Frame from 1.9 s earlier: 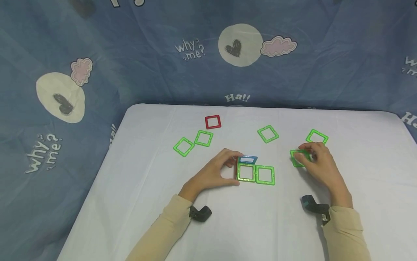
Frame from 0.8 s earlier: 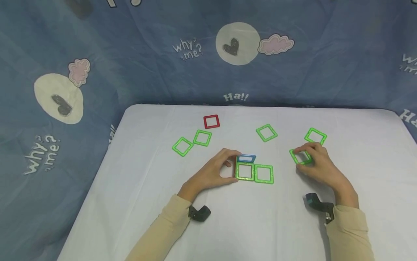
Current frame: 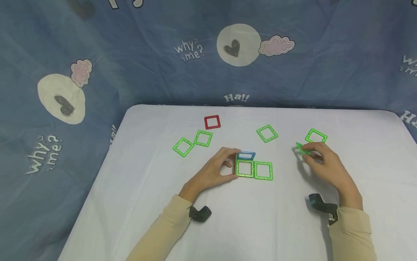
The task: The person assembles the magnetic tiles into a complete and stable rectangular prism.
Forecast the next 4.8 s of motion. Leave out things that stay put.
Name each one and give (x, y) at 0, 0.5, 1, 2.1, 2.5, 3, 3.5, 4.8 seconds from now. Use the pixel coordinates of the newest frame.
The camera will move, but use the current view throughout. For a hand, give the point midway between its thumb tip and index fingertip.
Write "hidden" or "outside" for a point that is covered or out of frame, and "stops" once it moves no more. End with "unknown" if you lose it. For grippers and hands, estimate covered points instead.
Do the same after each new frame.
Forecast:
green square magnetic tile: (302, 149) (299, 146) (295, 147) (282, 150) (279, 151) (274, 153) (271, 154) (266, 155)
right hand: (295, 152) (298, 147) (296, 145) (282, 147) (279, 149) (275, 150) (272, 151) (267, 154)

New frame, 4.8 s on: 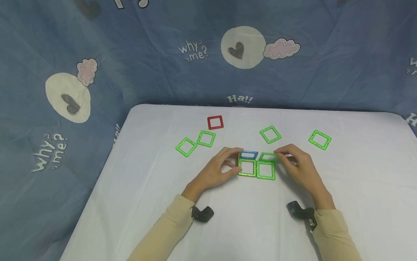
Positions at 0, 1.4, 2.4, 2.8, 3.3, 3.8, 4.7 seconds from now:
right hand: (269, 156) (266, 155) (266, 155) (266, 155) (275, 152) (282, 150) (270, 141)

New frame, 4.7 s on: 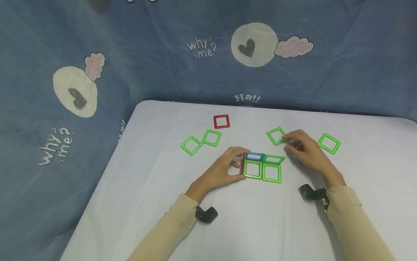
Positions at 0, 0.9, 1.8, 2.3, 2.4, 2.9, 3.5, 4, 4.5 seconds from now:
green square magnetic tile: (277, 136) (277, 137) (281, 138) (292, 145) (295, 147) (296, 152) (293, 157) (293, 158) (292, 161)
right hand: (278, 143) (273, 143) (274, 143) (288, 140) (291, 141) (292, 146) (288, 148) (287, 150) (289, 152)

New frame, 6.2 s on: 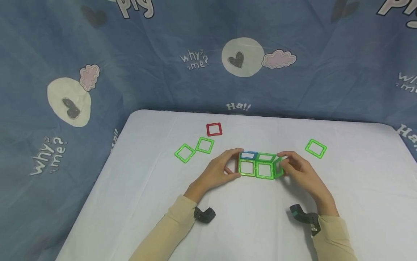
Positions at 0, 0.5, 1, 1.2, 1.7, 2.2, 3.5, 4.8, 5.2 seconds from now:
green square magnetic tile: (316, 149) (316, 149) (316, 149) (316, 149) (316, 149) (316, 149) (312, 153) (312, 155) (304, 158)
right hand: (272, 158) (269, 159) (270, 158) (274, 157) (304, 153) (311, 154) (305, 159) (317, 152) (308, 152)

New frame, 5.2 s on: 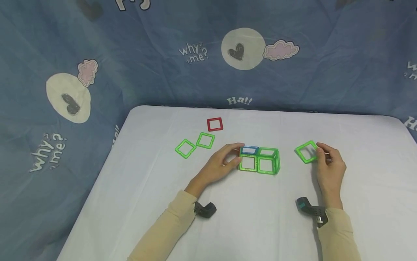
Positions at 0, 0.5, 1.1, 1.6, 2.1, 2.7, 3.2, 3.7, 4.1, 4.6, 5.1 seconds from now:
green square magnetic tile: (307, 152) (304, 145) (303, 145) (295, 153) (289, 157) (283, 159) (280, 161) (274, 163) (269, 166) (267, 168) (266, 172)
right hand: (311, 146) (303, 146) (301, 145) (296, 149) (290, 154) (286, 156) (284, 158) (278, 161) (273, 164) (269, 166) (268, 169)

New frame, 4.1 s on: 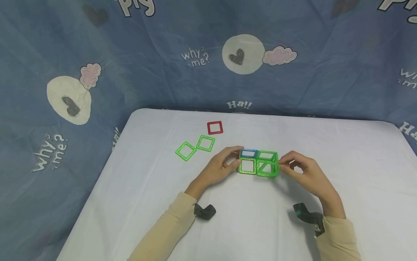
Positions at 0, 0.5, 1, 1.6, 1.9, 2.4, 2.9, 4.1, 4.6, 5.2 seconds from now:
right hand: (273, 166) (269, 169) (268, 171) (268, 172) (268, 172) (268, 173) (267, 174) (271, 170) (269, 175) (269, 174)

